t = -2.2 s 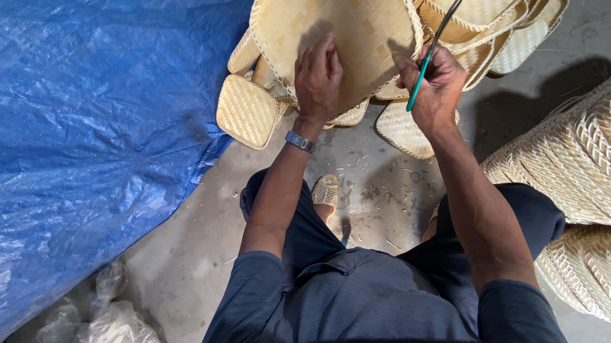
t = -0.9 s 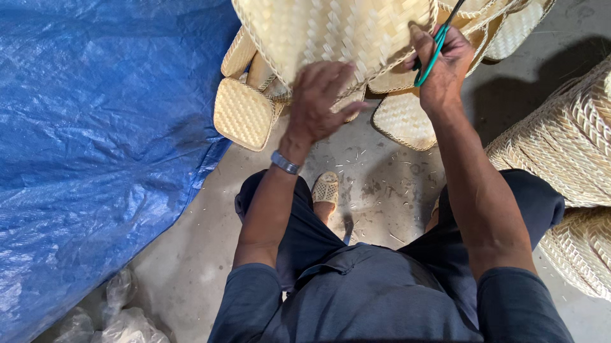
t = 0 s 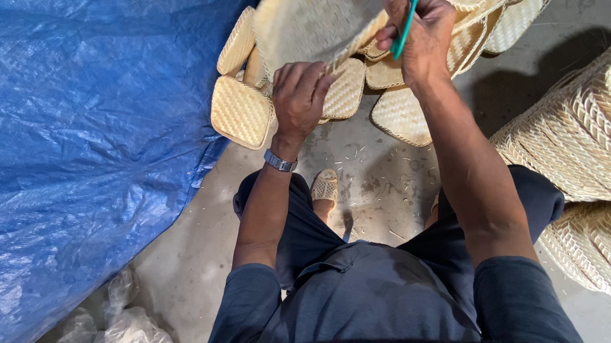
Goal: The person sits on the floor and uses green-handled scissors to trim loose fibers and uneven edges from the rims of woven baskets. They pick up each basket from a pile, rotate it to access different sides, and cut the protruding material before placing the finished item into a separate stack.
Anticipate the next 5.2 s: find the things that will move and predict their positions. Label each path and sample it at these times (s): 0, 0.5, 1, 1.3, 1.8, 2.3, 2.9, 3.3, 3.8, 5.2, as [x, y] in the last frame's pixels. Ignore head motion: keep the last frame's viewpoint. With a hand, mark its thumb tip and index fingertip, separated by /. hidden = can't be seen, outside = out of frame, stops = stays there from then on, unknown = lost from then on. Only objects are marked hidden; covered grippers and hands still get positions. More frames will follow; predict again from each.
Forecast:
green-handled scissors: [409, 17] [441, 19] [452, 20] [449, 22] [474, 33] [476, 44] [364, 99] [362, 97] [486, 38] [462, 27]
woven bamboo basket: [320, 24] [348, 35] [359, 33] [347, 32] [324, 24] [318, 25] [341, 33] [338, 34] [319, 26] [348, 14]
left hand: [333, 72]/[325, 59] [274, 62]/[287, 57] [269, 60]/[281, 57] [275, 63]/[283, 65] [340, 90]/[326, 88] [349, 93]/[335, 87] [351, 103]/[337, 104] [347, 107]/[340, 109] [343, 92]/[327, 88] [324, 75]/[344, 78]
right hand: outside/[390, 10] [420, 28]/[431, 21] [429, 28]/[433, 29] [421, 30]/[432, 32] [480, 17]/[442, 31] [434, 44]/[455, 43] [375, 105]/[373, 88] [375, 103]/[378, 91] [459, 28]/[459, 27] [436, 27]/[435, 35]

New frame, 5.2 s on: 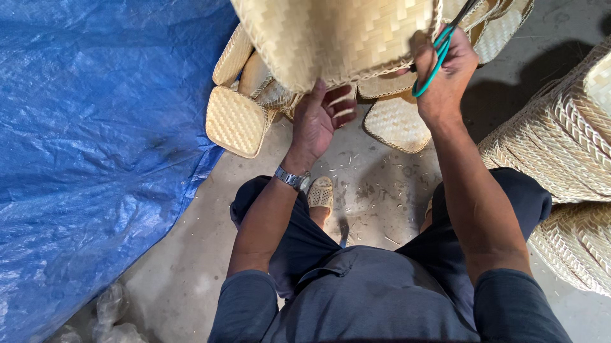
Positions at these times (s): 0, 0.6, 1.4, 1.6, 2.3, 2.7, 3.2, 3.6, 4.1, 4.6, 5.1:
green-handled scissors: [445, 40] [451, 38] [431, 61] [375, 109] [357, 107] [361, 107] [362, 101] [352, 90] [355, 118] [442, 47] [494, 33]
woven bamboo basket: [339, 29] [345, 28] [296, 31] [287, 34] [295, 34] [290, 32] [302, 31] [303, 34] [285, 32] [331, 34] [384, 12]
left hand: [318, 85]/[336, 88] [323, 84]/[331, 86] [298, 74]/[305, 71] [293, 74]/[299, 68] [298, 78]/[305, 68] [296, 79]/[303, 68] [301, 79]/[307, 72] [304, 77]/[304, 66] [291, 73]/[297, 63] [308, 82]/[317, 85] [352, 93]/[360, 92]
right hand: [421, 40]/[420, 48] [429, 41]/[439, 44] [398, 70]/[414, 64] [357, 114]/[365, 107] [363, 102]/[342, 132] [372, 99]/[347, 136] [350, 109]/[357, 125] [337, 112]/[370, 108] [343, 134]/[369, 133] [419, 54]/[432, 53] [491, 47]/[506, 44]

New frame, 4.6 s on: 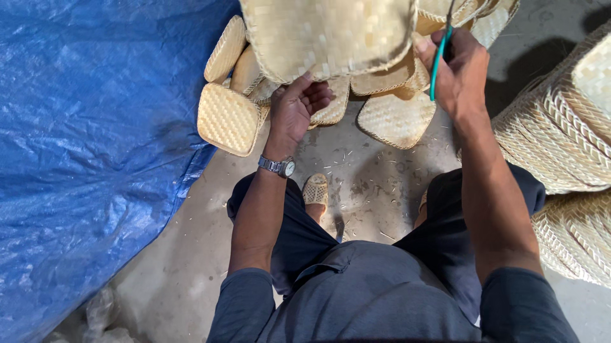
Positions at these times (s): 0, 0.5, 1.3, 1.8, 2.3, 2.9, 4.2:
green-handled scissors: [443, 40] [494, 26] outside outside outside [478, 120] [418, 140]
woven bamboo basket: [329, 27] [383, 4] outside outside outside hidden hidden
left hand: [306, 76]/[316, 79] [351, 87]/[360, 86] [352, 94]/[352, 97] [345, 110]/[343, 112] [352, 117]/[349, 118] [350, 138]/[346, 131] [276, 139]/[271, 130]
right hand: [419, 47]/[433, 46] [491, 40]/[506, 37] outside outside outside [465, 133]/[490, 123] [410, 153]/[432, 145]

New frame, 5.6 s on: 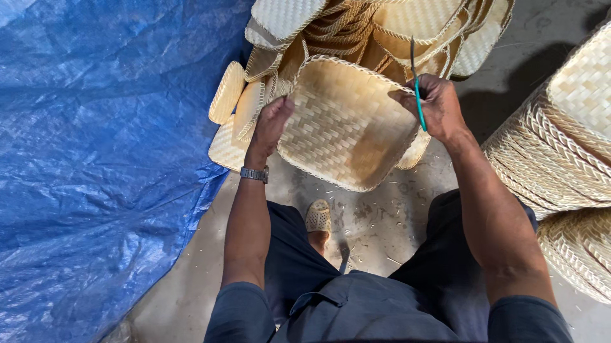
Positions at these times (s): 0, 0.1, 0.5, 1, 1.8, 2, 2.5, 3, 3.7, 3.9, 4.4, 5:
green-handled scissors: [417, 84] [420, 78] [414, 82] [399, 91] [442, 67] [443, 68] [439, 71] [348, 138] [327, 139] [328, 142] [335, 131] [347, 115]
woven bamboo basket: [348, 122] [344, 118] [286, 67] [285, 62] [350, 82] [352, 84] [346, 105] [296, 73] [308, 74] [315, 75] [327, 77] [371, 86]
left hand: [290, 101]/[293, 107] [287, 98]/[290, 110] [236, 90]/[242, 84] [241, 94]/[243, 85] [284, 86]/[273, 71] [281, 88]/[276, 77] [275, 86]/[290, 80] [241, 84]/[248, 73] [255, 89]/[260, 72] [254, 87]/[258, 70] [265, 90]/[268, 72] [303, 97]/[311, 83]
right hand: [395, 93]/[406, 97] [397, 86]/[409, 90] [393, 84]/[408, 86] [380, 91]/[388, 96] [417, 70]/[424, 79] [420, 69]/[426, 78] [414, 75]/[428, 90] [336, 146]/[359, 139] [318, 156]/[348, 148] [318, 159]/[347, 151] [323, 144]/[350, 143] [332, 121]/[348, 131]

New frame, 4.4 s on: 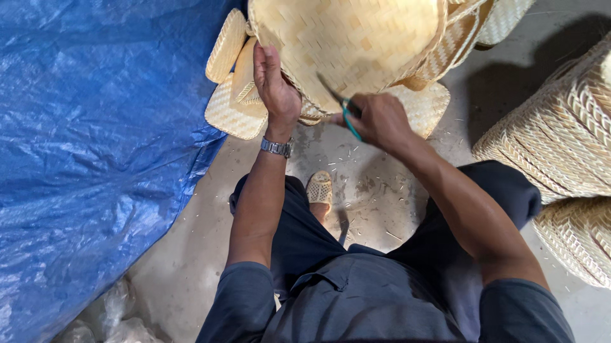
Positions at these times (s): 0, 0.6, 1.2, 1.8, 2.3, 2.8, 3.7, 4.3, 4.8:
green-handled scissors: [345, 105] [360, 88] [346, 103] [355, 105] [378, 73] [429, 52] [458, 38] stops
woven bamboo basket: [346, 40] [391, 55] [390, 52] [389, 51] [375, 50] [326, 37] [362, 27] [343, 21] [307, 14]
left hand: [269, 53]/[272, 32] [311, 64]/[320, 47] [308, 63]/[318, 45] [305, 58]/[314, 41] [297, 58]/[307, 42] [250, 50]/[250, 31] [255, 41]/[266, 25] [273, 54]/[269, 45] [254, 52]/[254, 40]
right hand: [331, 120]/[360, 119] [343, 94]/[360, 106] [335, 111]/[356, 113] [340, 113]/[364, 122] [361, 80]/[370, 93] [410, 57]/[413, 56] [431, 37]/[436, 51] [360, 112]/[370, 111] [431, 41]/[428, 50]

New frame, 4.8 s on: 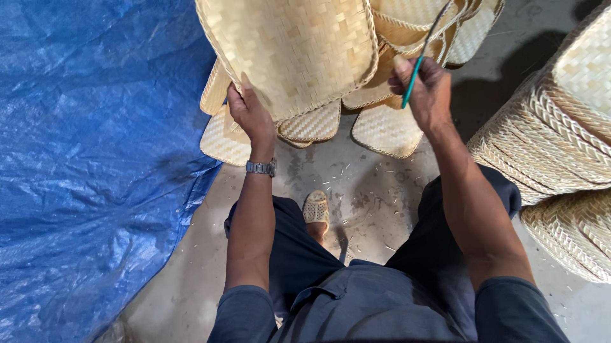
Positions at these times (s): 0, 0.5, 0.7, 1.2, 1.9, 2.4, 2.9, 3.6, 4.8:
green-handled scissors: [419, 59] [423, 64] [420, 65] [399, 86] [520, 32] outside outside outside [452, 140]
woven bamboo basket: [289, 46] [326, 52] [323, 65] [312, 53] [421, 9] outside outside outside hidden
left hand: [245, 81]/[244, 71] [262, 83]/[271, 72] [255, 80]/[260, 67] [253, 82]/[254, 74] [307, 70]/[320, 65] [327, 80]/[330, 76] [340, 87]/[340, 85] [347, 86]/[346, 83] [347, 144]/[348, 152]
right hand: [398, 62]/[398, 69] [406, 67]/[407, 75] [404, 70]/[408, 79] [383, 85]/[385, 95] [519, 33]/[514, 42] outside outside outside [443, 153]/[467, 146]

